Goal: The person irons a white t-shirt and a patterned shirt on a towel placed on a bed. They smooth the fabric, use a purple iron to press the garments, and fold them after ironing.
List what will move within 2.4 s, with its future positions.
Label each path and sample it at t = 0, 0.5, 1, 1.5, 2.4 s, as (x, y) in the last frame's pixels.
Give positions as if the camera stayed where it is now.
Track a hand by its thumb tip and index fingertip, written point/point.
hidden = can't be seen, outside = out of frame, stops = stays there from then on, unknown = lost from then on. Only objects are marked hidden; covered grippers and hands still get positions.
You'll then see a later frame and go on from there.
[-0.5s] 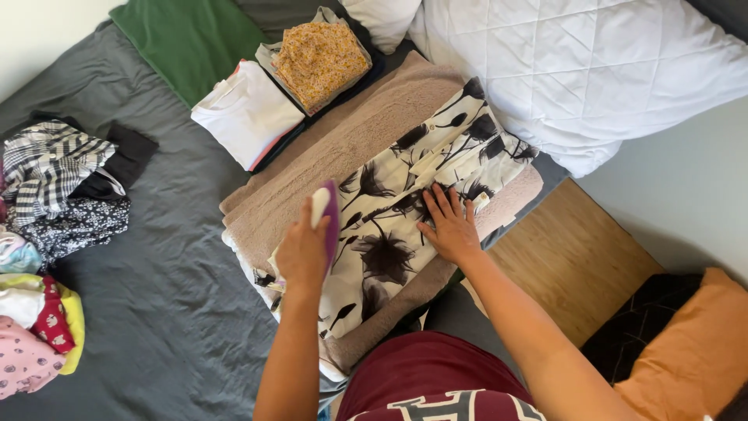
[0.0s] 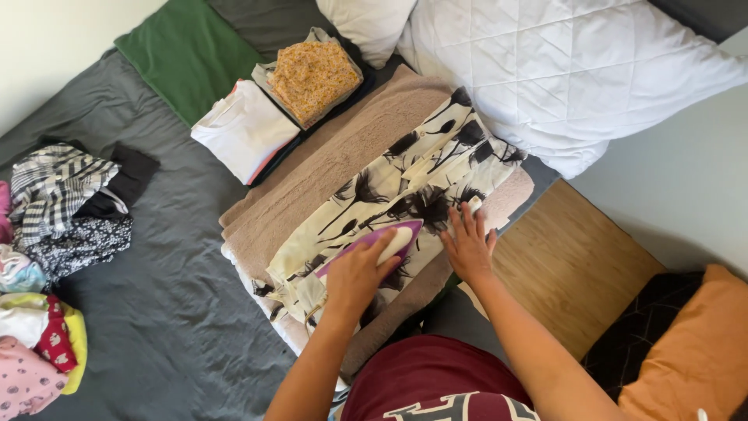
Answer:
purple and white iron: (372, 247) (371, 244) (342, 258) (273, 290) (275, 346)
left hand: (401, 260)/(395, 230) (402, 248)/(394, 219) (349, 250)/(336, 226) (264, 274)/(246, 261) (273, 280)/(239, 267)
right hand: (442, 234)/(451, 208) (443, 230)/(451, 205) (424, 232)/(430, 206) (429, 237)/(436, 209) (359, 334)/(328, 298)

